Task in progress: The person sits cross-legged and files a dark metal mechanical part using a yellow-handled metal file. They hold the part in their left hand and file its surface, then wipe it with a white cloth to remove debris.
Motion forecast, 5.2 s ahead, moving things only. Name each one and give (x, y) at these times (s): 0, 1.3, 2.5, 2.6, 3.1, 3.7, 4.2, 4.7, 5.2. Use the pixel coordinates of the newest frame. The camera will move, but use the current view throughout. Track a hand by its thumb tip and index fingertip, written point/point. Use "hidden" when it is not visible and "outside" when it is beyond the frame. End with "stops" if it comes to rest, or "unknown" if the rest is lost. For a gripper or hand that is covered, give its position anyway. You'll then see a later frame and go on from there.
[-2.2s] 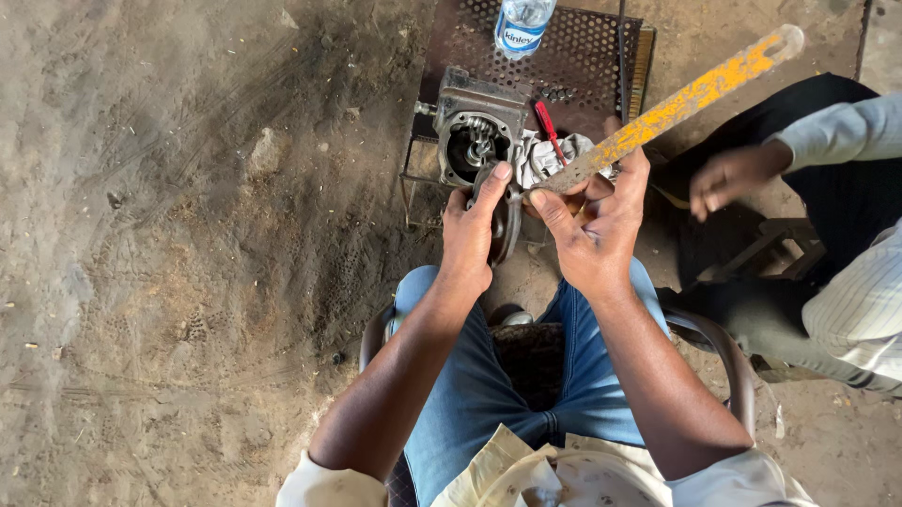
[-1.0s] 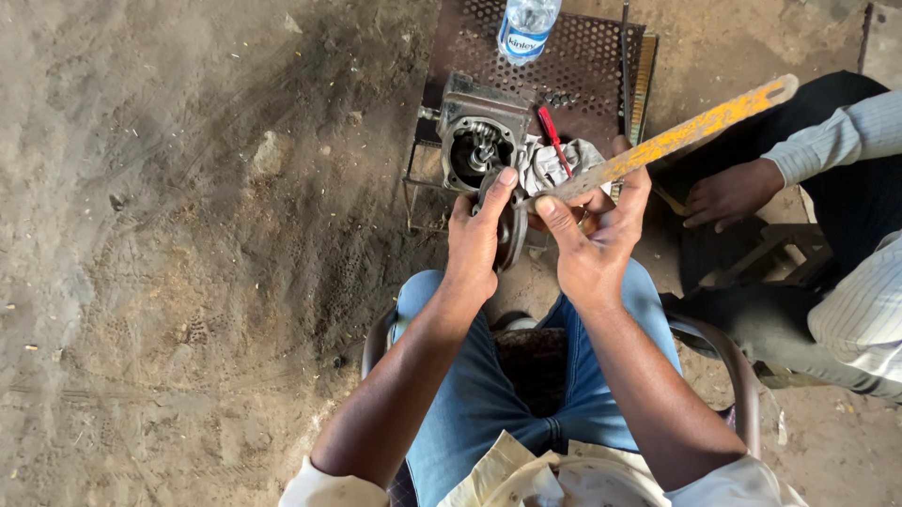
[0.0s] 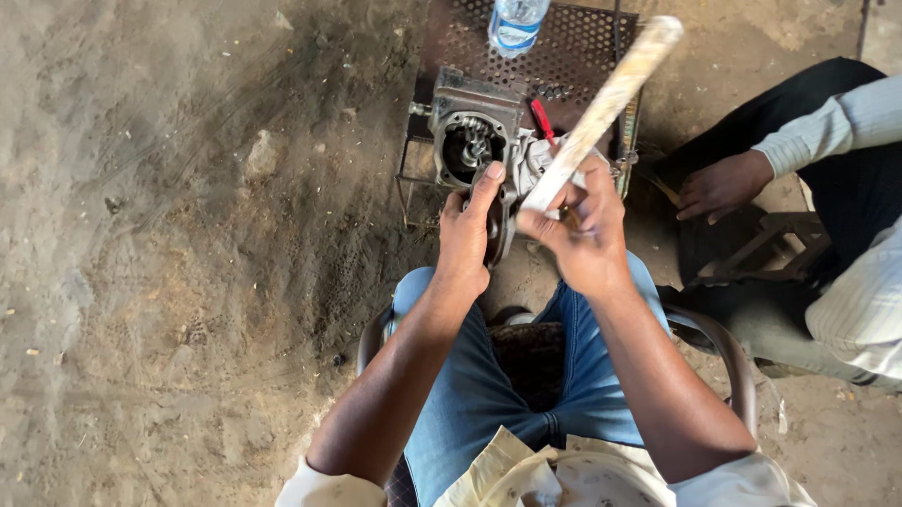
dark round metal cover: (498, 218) (504, 191) (501, 192) (499, 191) (505, 202) (505, 205) (503, 207) (500, 202) (497, 197)
yellow flat metal file blade: (598, 120) (652, 138) (674, 129) (669, 129) (685, 132) (680, 146) (656, 153) (668, 151) (667, 137)
left hand: (492, 172)/(489, 184) (488, 187)/(471, 157) (498, 191)/(470, 157) (499, 191)/(471, 158) (501, 189)/(481, 162) (502, 189)/(483, 165) (504, 191)/(484, 166) (501, 188)/(478, 163) (498, 186)/(473, 160)
right hand: (517, 219)/(552, 156) (573, 198)/(610, 162) (567, 202)/(617, 157) (566, 201)/(610, 161) (593, 189)/(607, 177) (578, 204)/(584, 185) (567, 210)/(570, 209) (592, 204)/(583, 187) (575, 200)/(574, 196)

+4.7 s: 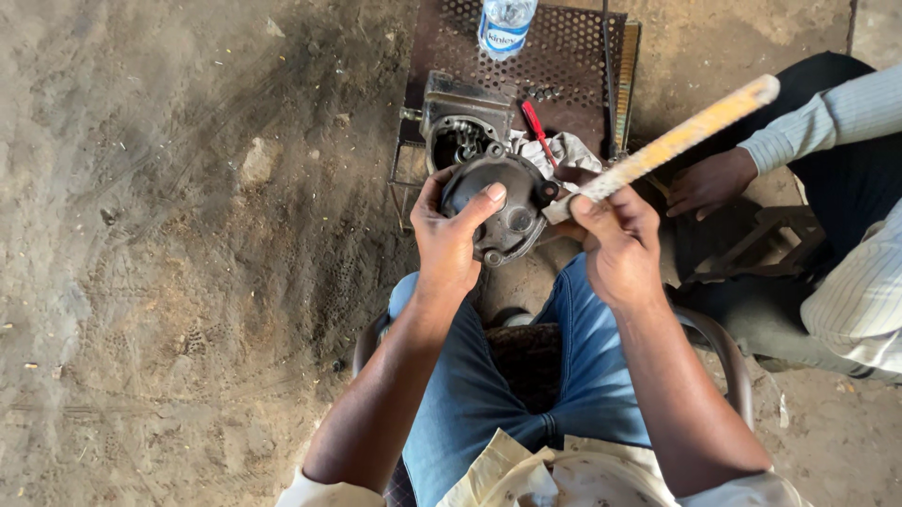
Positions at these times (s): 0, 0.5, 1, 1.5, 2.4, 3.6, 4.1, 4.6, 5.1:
yellow flat metal file blade: (660, 151) (658, 137) (654, 151) (656, 156) (649, 179) (654, 183) (641, 180) (634, 183) (642, 188)
left hand: (495, 192)/(471, 167) (491, 190)/(466, 164) (493, 189)/(468, 167) (487, 187)/(463, 166) (485, 186)/(466, 168) (485, 184)/(464, 171) (482, 184)/(463, 169) (482, 182)/(463, 169) (475, 179)/(456, 167)
right hand: (585, 205)/(576, 189) (569, 202)/(567, 198) (571, 204)/(570, 198) (569, 207)/(567, 205) (558, 215)/(568, 209) (561, 205)/(572, 209) (561, 207)/(572, 207) (555, 221)/(568, 220) (557, 222)/(569, 224)

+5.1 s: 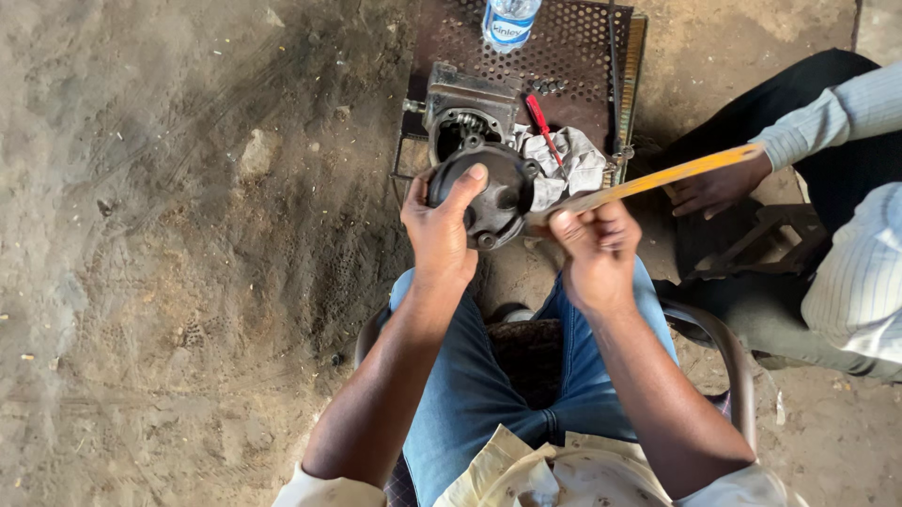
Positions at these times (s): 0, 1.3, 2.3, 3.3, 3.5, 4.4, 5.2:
dark round metal cover: (481, 194) (482, 191) (488, 196) (507, 187) (510, 188) (491, 188) (485, 188)
yellow flat metal file blade: (644, 183) (636, 197) (625, 190) (648, 164) (649, 142) (629, 184) (633, 181)
left hand: (476, 173)/(457, 162) (465, 171)/(456, 169) (471, 172)/(464, 168) (498, 186)/(482, 162) (503, 197)/(490, 167) (485, 180)/(473, 160) (479, 181)/(466, 163)
right hand: (558, 218)/(570, 219) (545, 226)/(550, 221) (542, 229)/(549, 227) (578, 188)/(583, 180) (582, 173)/(588, 161) (552, 217)/(558, 210) (550, 217)/(553, 211)

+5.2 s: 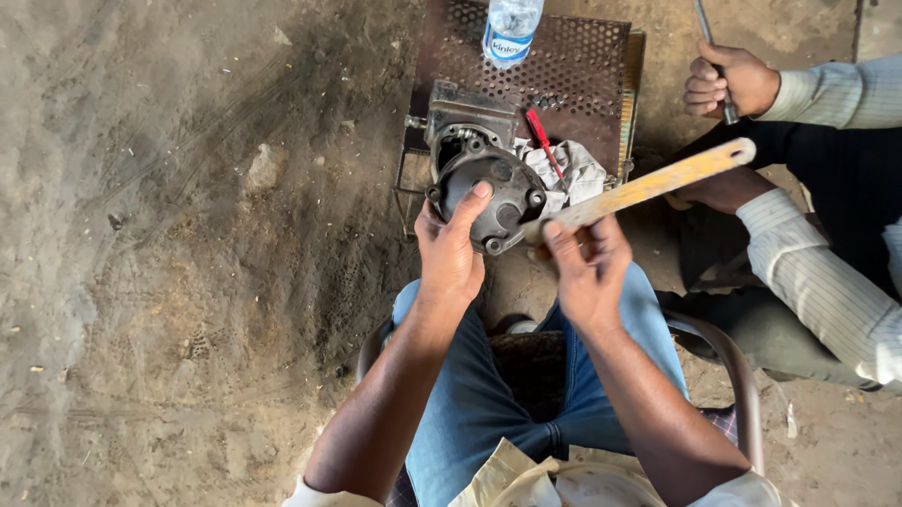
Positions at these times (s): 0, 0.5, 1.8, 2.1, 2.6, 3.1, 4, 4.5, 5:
yellow flat metal file blade: (636, 190) (620, 236) (619, 234) (616, 228) (619, 223) (616, 229) (611, 234) (622, 212) (597, 212)
left hand: (481, 190)/(469, 172) (490, 193)/(472, 175) (490, 195)/(472, 178) (495, 197)/(475, 177) (499, 202)/(480, 177) (503, 205)/(483, 173) (507, 205)/(486, 176) (502, 209)/(475, 174) (508, 213)/(478, 183)
right hand: (553, 226)/(555, 219) (539, 236)/(544, 233) (536, 236)/(540, 235) (534, 237)/(543, 238) (532, 241)/(540, 233) (541, 240)/(555, 227) (531, 249)/(543, 238) (542, 232)/(537, 232) (533, 235)/(534, 222)

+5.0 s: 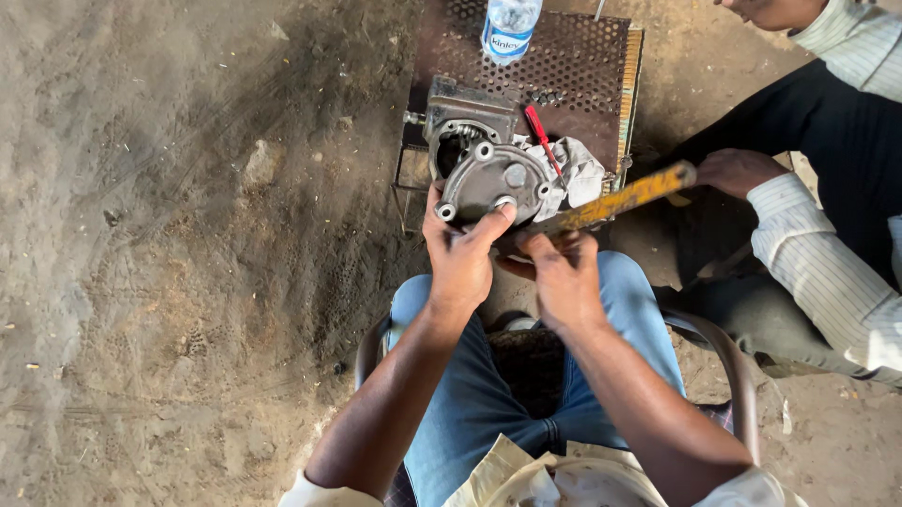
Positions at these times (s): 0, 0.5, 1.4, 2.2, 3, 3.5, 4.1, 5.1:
yellow flat metal file blade: (596, 211) (617, 166) (648, 188) (607, 191) (598, 211) (607, 206) (638, 216) (670, 191)
left hand: (506, 213)/(476, 183) (529, 227)/(521, 189) (493, 203)/(477, 171) (498, 206)/(481, 172) (496, 205)/(476, 180) (495, 207)/(476, 178) (494, 209)/(474, 175) (505, 214)/(489, 182)
right hand: (532, 236)/(533, 222) (557, 222)/(547, 221) (579, 212)/(570, 217) (537, 226)/(528, 238) (526, 234)/(521, 246) (523, 236)/(515, 243) (551, 231)/(544, 242) (575, 214)/(569, 223)

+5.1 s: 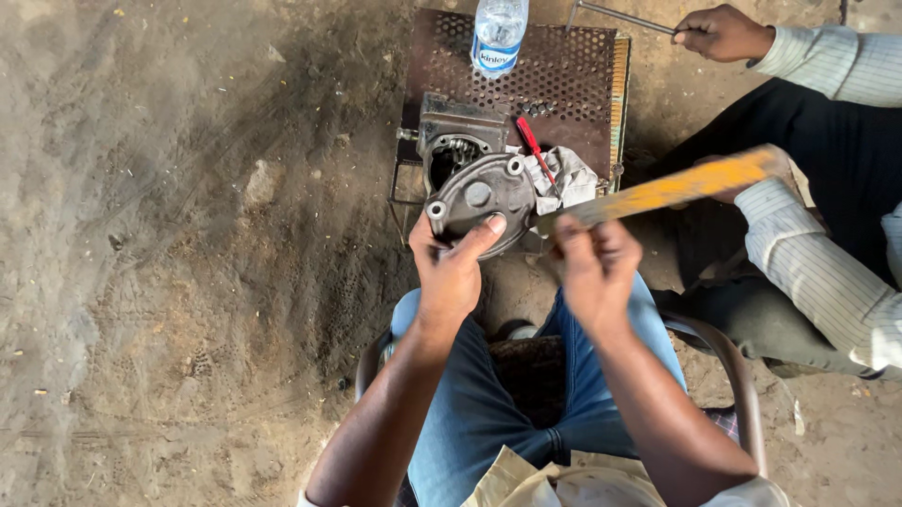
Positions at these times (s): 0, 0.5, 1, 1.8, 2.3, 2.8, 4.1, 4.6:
yellow flat metal file blade: (658, 193) (646, 159) (633, 153) (630, 163) (632, 171) (630, 177) (633, 228) (627, 241)
left hand: (496, 220)/(480, 189) (500, 221)/(481, 186) (512, 226)/(488, 188) (515, 225)/(494, 189) (515, 226)/(492, 189) (508, 220)/(488, 184) (491, 216)/(469, 187) (490, 212)/(466, 186)
right hand: (566, 218)/(561, 227) (572, 212)/(563, 209) (565, 204)/(558, 210) (561, 216)/(554, 220) (567, 213)/(563, 224) (559, 220)/(551, 220) (550, 224)/(548, 234) (541, 224)/(544, 251)

